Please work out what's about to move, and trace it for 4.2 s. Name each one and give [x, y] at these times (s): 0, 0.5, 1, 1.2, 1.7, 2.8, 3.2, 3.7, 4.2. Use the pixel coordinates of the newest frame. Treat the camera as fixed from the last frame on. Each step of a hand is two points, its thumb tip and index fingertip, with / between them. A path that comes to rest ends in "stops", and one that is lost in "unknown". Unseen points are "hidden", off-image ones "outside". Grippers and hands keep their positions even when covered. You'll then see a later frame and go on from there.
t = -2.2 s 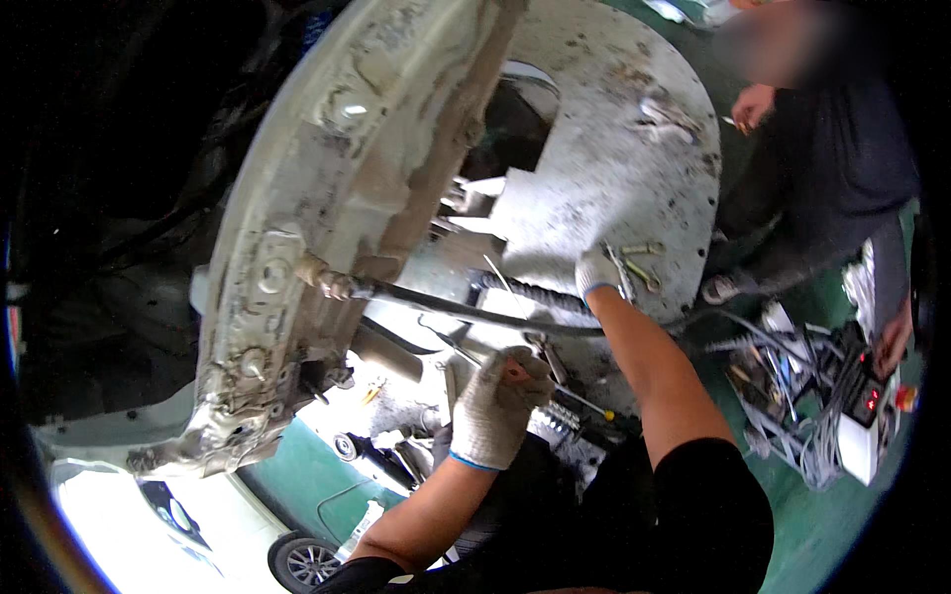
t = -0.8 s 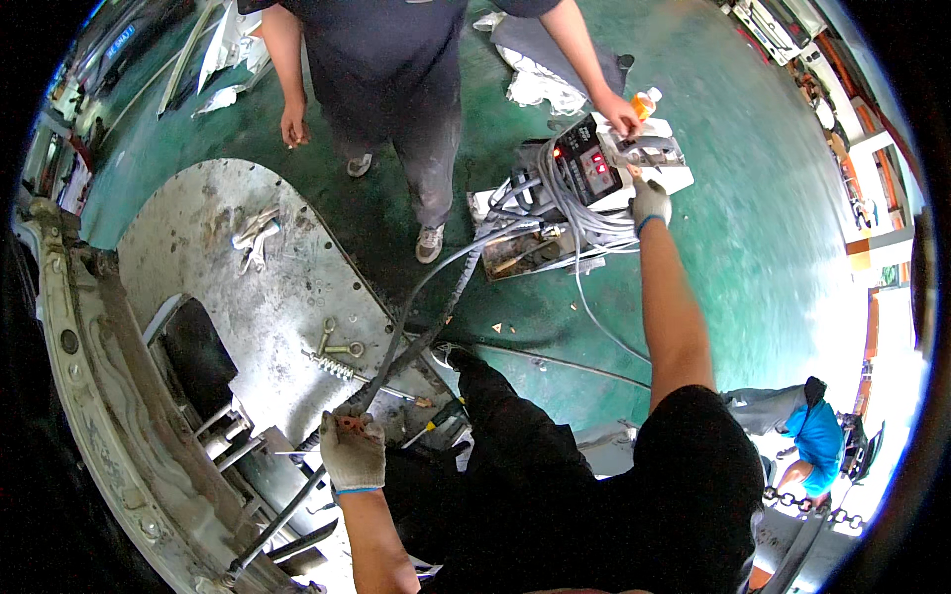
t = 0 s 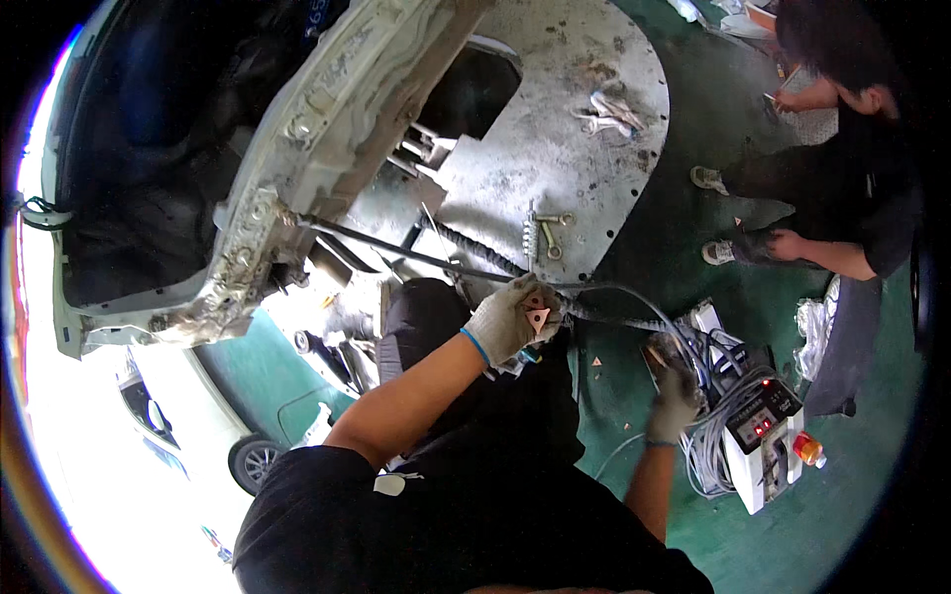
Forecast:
black spot welding gun: [421, 230] [421, 230] [425, 208] [427, 204] [469, 195] [241, 120] [299, 133] [415, 78] [426, 62]
bunch of triangular copper tabs: [536, 312] [408, 346] [360, 390] [381, 379] hidden hidden [400, 139] [374, 114] [375, 88]
triangular copper tab: hidden hidden hidden hidden hidden hidden [378, 120] [353, 75] [344, 50]
brass electrode tip: [657, 356] hidden hidden hidden [423, 237] outside [359, 74] [398, 63] [405, 53]
left hand: [525, 275]/[550, 287] [396, 310]/[405, 340] [341, 356]/[361, 379] [367, 347]/[382, 352] [417, 228]/[435, 240] [450, 142]/[471, 156] [383, 105]/[397, 89] [360, 82]/[372, 72] [348, 59]/[366, 48]
right hand: [668, 391]/[677, 378] [492, 260]/[492, 251] [468, 214]/[466, 216] [480, 243]/[485, 237] [523, 241]/[521, 231] [433, 117]/[437, 68] [398, 153]/[413, 117] [456, 134]/[458, 103] [468, 128]/[462, 87]

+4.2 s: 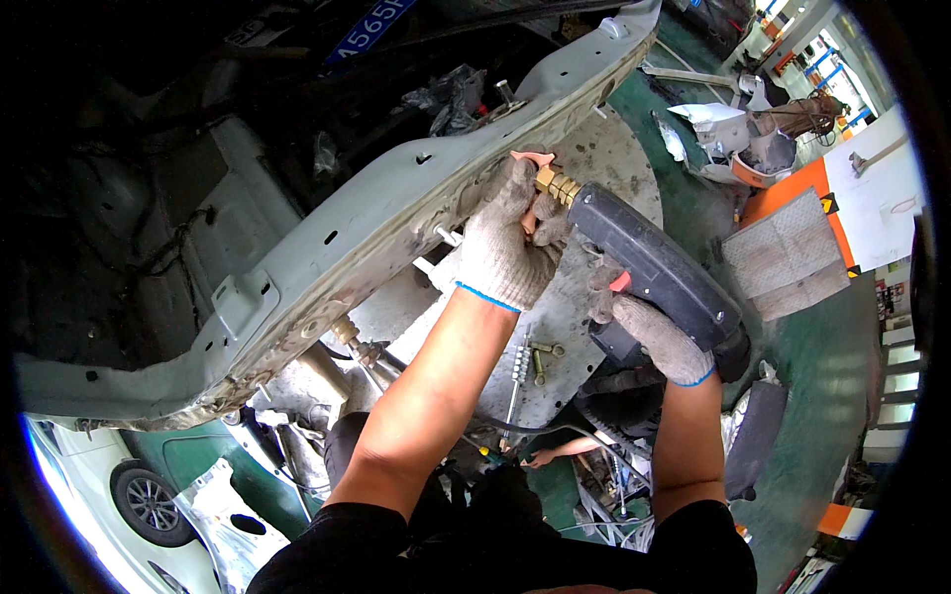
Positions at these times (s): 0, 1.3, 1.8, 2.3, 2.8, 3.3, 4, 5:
black spot welding gun: [649, 263] [640, 270] [578, 358] [565, 380] [515, 340] [644, 331] [486, 356] [487, 339]
ground clamp with black cable: [360, 347] hidden [391, 304] [421, 309] [470, 389] [392, 325] [385, 322] [368, 319]
brass electrode tip: [557, 184] [535, 178] [533, 287] [510, 331] [413, 324] [558, 221] [410, 274] [381, 287]
left hand: [509, 161]/[534, 160] [506, 185]/[521, 176] [440, 319]/[431, 331] [448, 355]/[443, 357] [490, 396]/[468, 395] [418, 348]/[409, 373] [409, 341]/[403, 367] [404, 328]/[390, 332]
right hand: [608, 314]/[612, 265] [612, 301]/[609, 268] [583, 373]/[588, 348] [564, 400]/[561, 375] [508, 358]/[483, 357] [612, 333]/[590, 307] [472, 374]/[469, 342] [467, 361]/[455, 340]

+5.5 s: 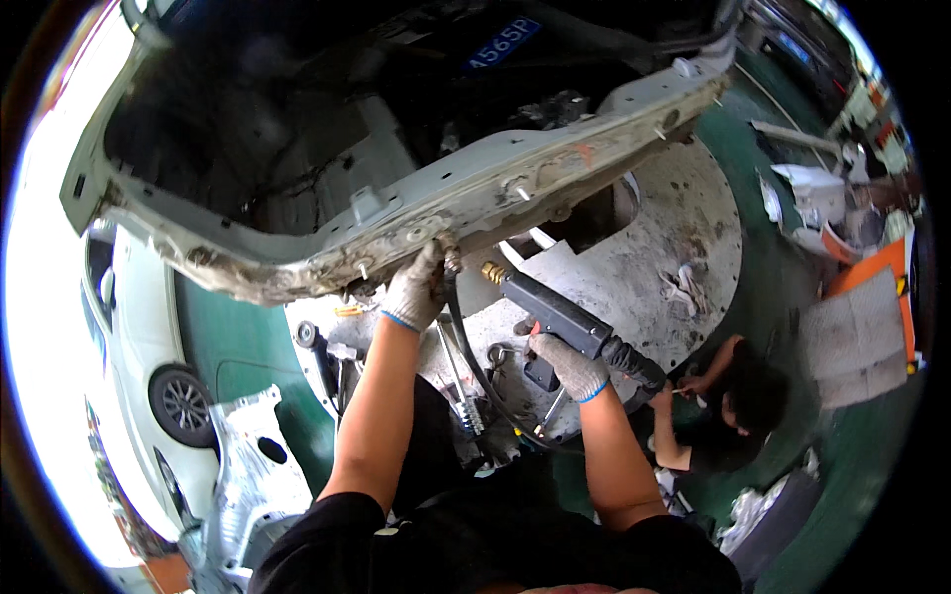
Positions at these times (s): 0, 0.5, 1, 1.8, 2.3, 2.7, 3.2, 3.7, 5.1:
black spot welding gun: [554, 313] [575, 332] [625, 346] [673, 248] [675, 248] [677, 251] [667, 251] [657, 267] [664, 251]
bunch of triangular copper tabs: hidden hidden [515, 334] [584, 219] [586, 215] [586, 216] [583, 214] [563, 235] [579, 221]
triangular copper tab: hidden hidden hidden hidden hidden hidden hidden [569, 189] [582, 168]
brass electrode tip: [495, 273] [520, 292] [572, 281] [602, 184] [607, 185] [607, 188] [599, 186] [588, 202] [593, 188]
left hand: [423, 244]/[440, 251] [430, 231]/[438, 242] [523, 308]/[538, 290] [578, 172]/[587, 172] [580, 178]/[590, 168] [582, 179]/[591, 169] [579, 177]/[590, 167] [559, 197]/[571, 191] [570, 182]/[577, 172]
right hand: [532, 341]/[527, 328] [551, 351]/[538, 353] [595, 372]/[601, 354] [643, 286]/[649, 255] [637, 286]/[648, 254] [637, 289]/[653, 253] [643, 285]/[650, 256] [625, 307]/[634, 276] [631, 286]/[640, 260]

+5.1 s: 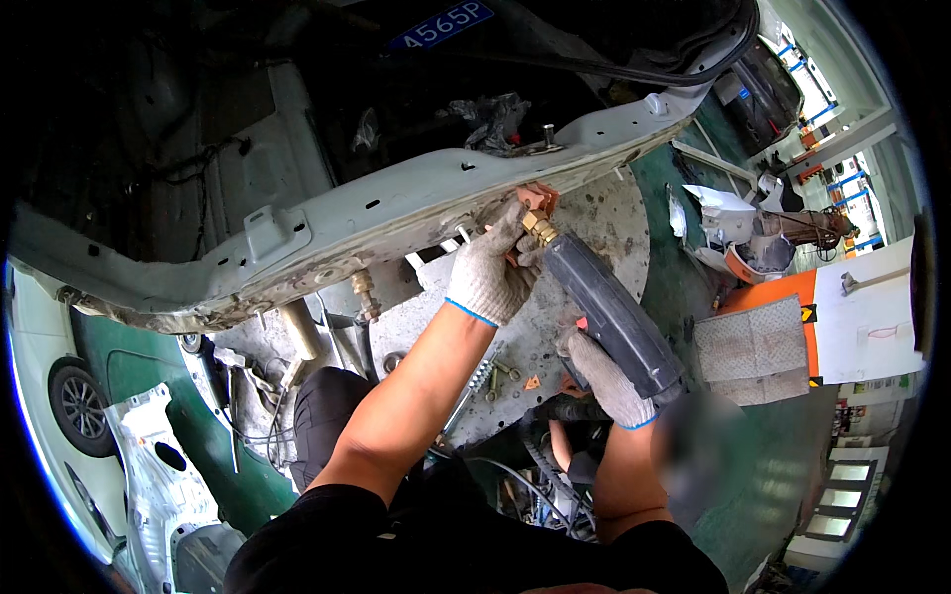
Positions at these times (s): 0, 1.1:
black spot welding gun: [609, 310] [594, 329]
brass electrode tip: [539, 229] [526, 250]
left hand: [510, 212]/[519, 201] [493, 231]/[505, 231]

